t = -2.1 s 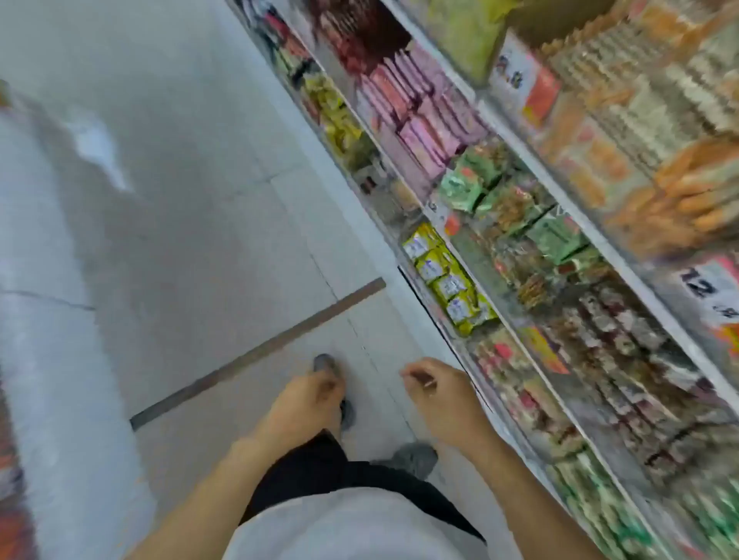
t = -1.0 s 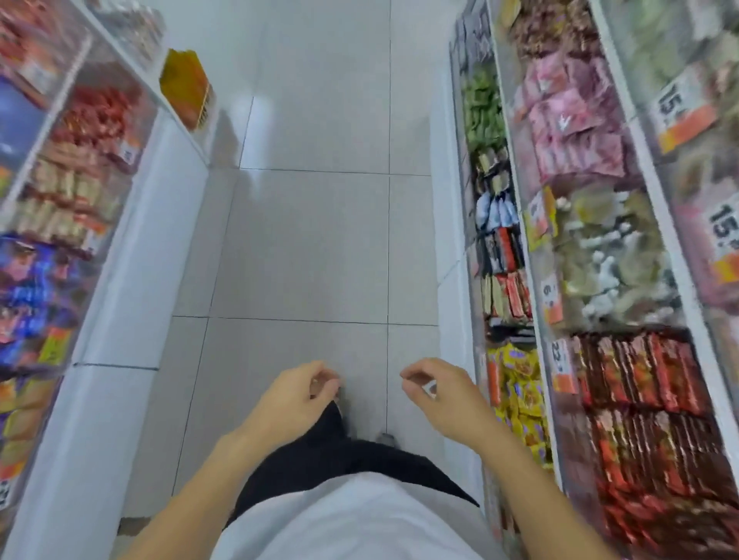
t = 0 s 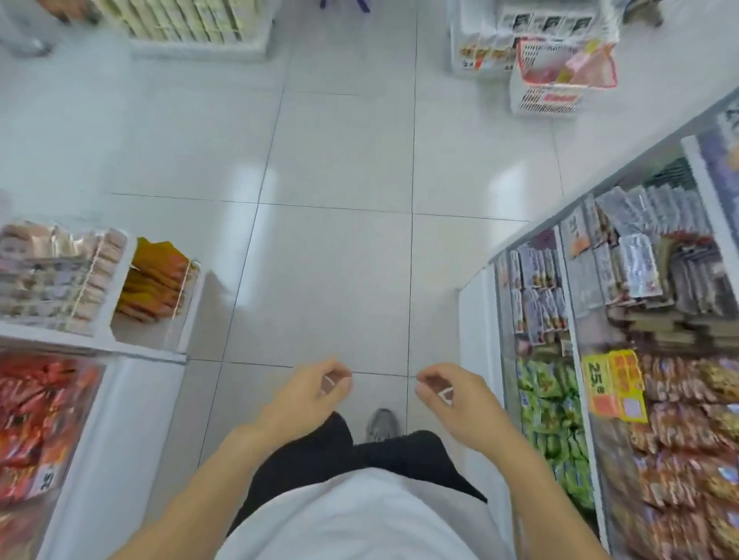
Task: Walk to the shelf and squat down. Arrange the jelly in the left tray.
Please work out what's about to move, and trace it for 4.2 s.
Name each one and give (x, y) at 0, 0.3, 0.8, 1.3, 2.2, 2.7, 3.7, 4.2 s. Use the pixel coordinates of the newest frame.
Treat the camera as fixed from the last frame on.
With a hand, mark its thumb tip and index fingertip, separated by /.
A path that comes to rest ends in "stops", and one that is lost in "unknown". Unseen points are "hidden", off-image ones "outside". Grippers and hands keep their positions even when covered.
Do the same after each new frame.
left hand: (350, 378)/(353, 377) (330, 190)/(332, 196) outside/(338, 1) outside outside outside outside outside
right hand: (419, 387)/(416, 380) (390, 182)/(387, 182) (382, 5)/(379, 5) outside outside outside outside outside

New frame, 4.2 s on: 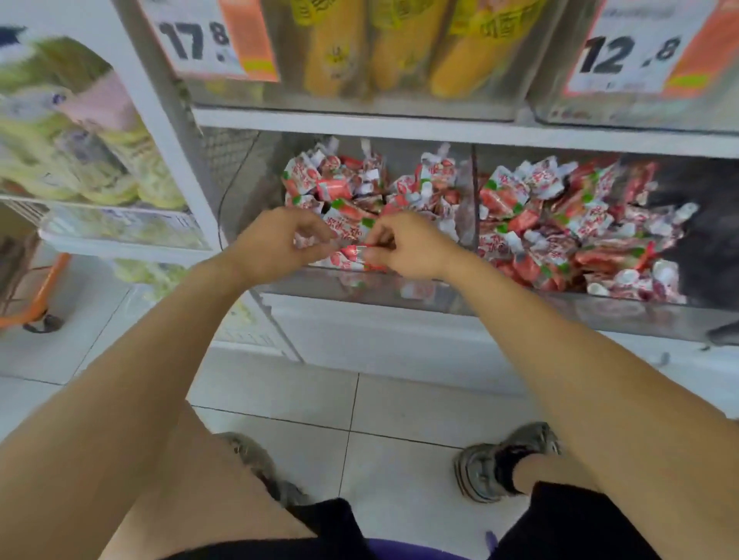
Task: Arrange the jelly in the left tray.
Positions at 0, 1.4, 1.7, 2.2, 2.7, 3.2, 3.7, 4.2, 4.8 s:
red and white jelly pouch: hidden (333, 225) (337, 194) (289, 204) (287, 224) (288, 218) (280, 223) stops
red and white jelly pouch: hidden hidden hidden (311, 233) (291, 233) (291, 233) (291, 233) (297, 221) (223, 194)
left hand: (335, 250)/(332, 242) (283, 244)/(273, 225) (304, 253)/(297, 212) (287, 265)/(295, 245) (282, 276)/(284, 257) (284, 284)/(283, 259) (293, 262)/(289, 242) (296, 254)/(291, 253) (254, 222)/(237, 196)
right hand: (361, 254)/(368, 248) (339, 222)/(337, 213) (343, 191)/(356, 179) (321, 247)/(319, 234) (282, 247)/(269, 218) (299, 246)/(278, 225) (336, 194)/(335, 182) (301, 250)/(309, 229) (297, 202)/(281, 174)

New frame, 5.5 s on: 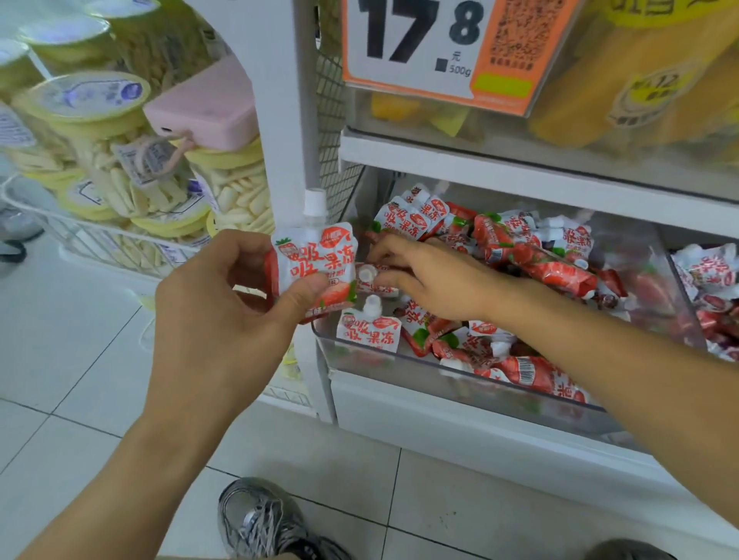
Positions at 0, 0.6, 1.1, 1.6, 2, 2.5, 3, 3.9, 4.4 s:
red and white jelly pouch: (375, 281) (361, 320) (376, 328) hidden hidden hidden hidden hidden hidden
red and white jelly pouch: (313, 266) (328, 259) (386, 264) (402, 279) (393, 324) hidden hidden hidden hidden
red and white jelly pouch: (400, 221) (400, 221) (400, 221) (400, 221) (379, 258) (382, 305) hidden hidden hidden
red and white jelly pouch: (423, 327) (423, 327) (423, 327) (423, 327) (423, 327) (423, 327) (423, 327) (430, 329) (430, 312)
left hand: (329, 272)/(290, 253) (339, 267)/(299, 241) (384, 280)/(364, 242) (377, 294)/(371, 251) (396, 319)/(377, 300) (405, 320)/(388, 258) (403, 309)/(400, 292) (411, 321)/(402, 302) (411, 321)/(402, 305)
right hand: (375, 276)/(368, 261) (375, 328)/(367, 311) (401, 312)/(373, 281) (422, 317)/(397, 269) (385, 264)/(400, 253) (403, 302)/(372, 297) (415, 319)/(400, 286) (420, 311)/(439, 286) (435, 324)/(446, 294)

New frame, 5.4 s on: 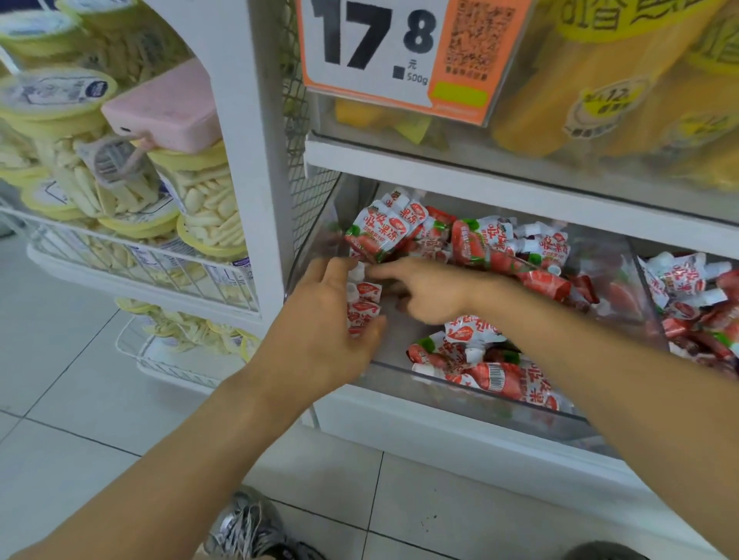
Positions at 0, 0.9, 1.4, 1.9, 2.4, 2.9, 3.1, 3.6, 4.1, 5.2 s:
red and white jelly pouch: (376, 229) (375, 237) (322, 339) (315, 336) (293, 345) (292, 335) (292, 334) (298, 307) (325, 285) (361, 244)
red and white jelly pouch: hidden (383, 217) (383, 217) (377, 227) (412, 251) hidden hidden hidden hidden hidden
red and white jelly pouch: hidden hidden (364, 251) (364, 251) (364, 251) (360, 247) (359, 239) (362, 242) hidden (356, 282)
left hand: (383, 314)/(365, 257) (384, 307)/(376, 273) (363, 353)/(343, 321) (350, 336)/(332, 333) (343, 335)/(319, 336) (341, 329)/(316, 336) (339, 327)/(314, 334) (329, 295)/(306, 290) (353, 276)/(338, 264) (356, 376)/(360, 357)
right hand: (404, 304)/(347, 282) (375, 246)/(395, 211) (396, 336)/(383, 301) (374, 255)/(372, 199) (400, 275)/(404, 247) (362, 279)/(362, 226) (355, 256)/(367, 230) (357, 257)/(367, 237) (377, 279)/(368, 271) (367, 249)/(371, 231)

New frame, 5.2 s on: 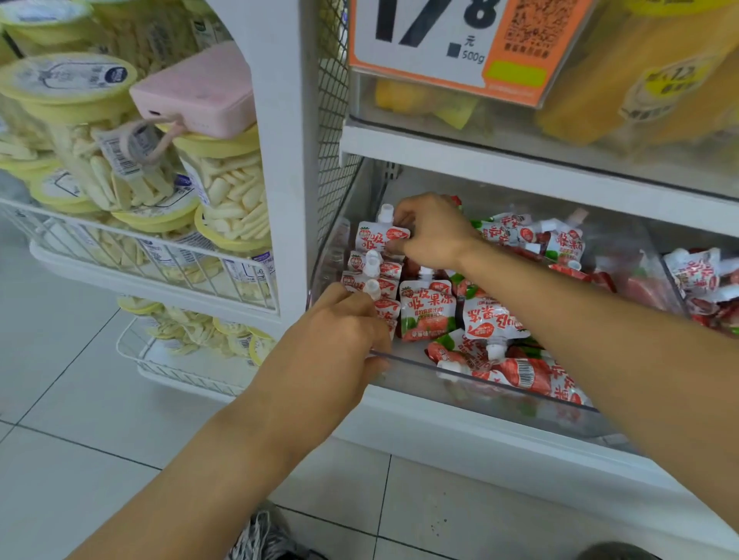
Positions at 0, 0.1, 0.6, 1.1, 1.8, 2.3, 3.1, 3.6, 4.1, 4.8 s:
clear plastic tray: (497, 298) (497, 298) (497, 298) (497, 308) (499, 343) stops
red and white jelly pouch: (381, 239) (379, 244) (422, 265) (422, 265) (422, 265) (422, 265) hidden hidden hidden hidden
red and white jelly pouch: hidden hidden hidden hidden (521, 273) (521, 273) (465, 243) (375, 259) (380, 273) hidden
red and white jelly pouch: hidden hidden hidden hidden hidden hidden hidden (438, 296) (438, 296) (420, 291)
red and white jelly pouch: (427, 308) (427, 308) (427, 308) (427, 308) (427, 308) (420, 356) (422, 368) stops
left hand: (381, 374)/(386, 354) (379, 375)/(388, 356) (438, 401)/(452, 369) (436, 371)/(442, 368) (469, 454)/(445, 449) (423, 326)/(434, 301) (417, 314)/(390, 270) (405, 318)/(389, 265) (402, 308)/(384, 243) (409, 296)/(392, 253)
right hand: (383, 246)/(387, 227) (383, 253)/(389, 239) (524, 323)/(507, 308) (590, 408)/(595, 406) (579, 408)/(556, 397) (474, 401)/(473, 344) (463, 209)/(470, 238) (374, 270)/(383, 245) (393, 279)/(363, 262) (422, 296)/(433, 290)

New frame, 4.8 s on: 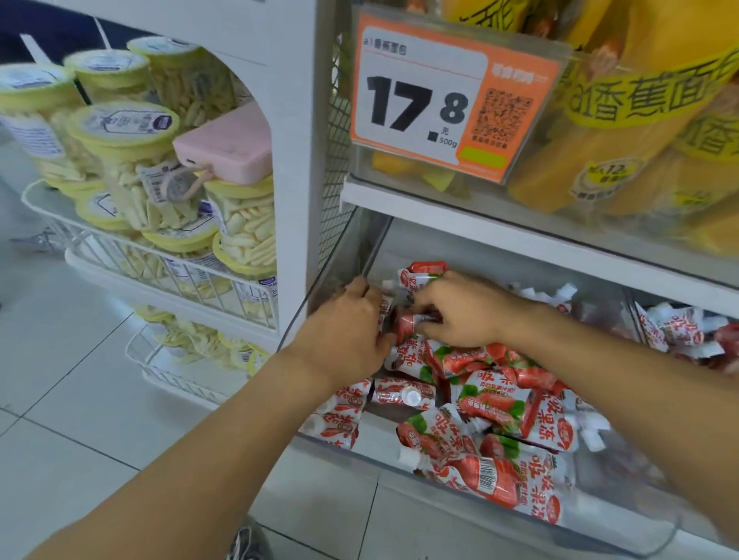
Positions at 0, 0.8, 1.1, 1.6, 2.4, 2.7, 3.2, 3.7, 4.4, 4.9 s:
red and white jelly pouch: (408, 323) (413, 254) (379, 253) (373, 269) (369, 275) (357, 287) hidden hidden hidden hidden
red and white jelly pouch: hidden hidden hidden hidden hidden hidden (411, 289) (396, 250) (379, 275) (372, 282)
left hand: (398, 327)/(387, 285) (400, 298)/(385, 287) (393, 367)/(384, 310) (398, 363)/(383, 314) (395, 357)/(378, 299) (393, 348)/(371, 289) (402, 325)/(392, 277) (397, 333)/(381, 299) (400, 345)/(383, 281) (405, 348)/(370, 279)
right hand: (412, 327)/(423, 322) (429, 268)/(428, 269) (379, 275)/(389, 258) (388, 275)/(394, 256) (375, 286)/(378, 285) (387, 295)/(364, 280) (407, 307)/(388, 295) (411, 248)/(408, 253) (381, 282)/(393, 270) (387, 297)/(347, 278)

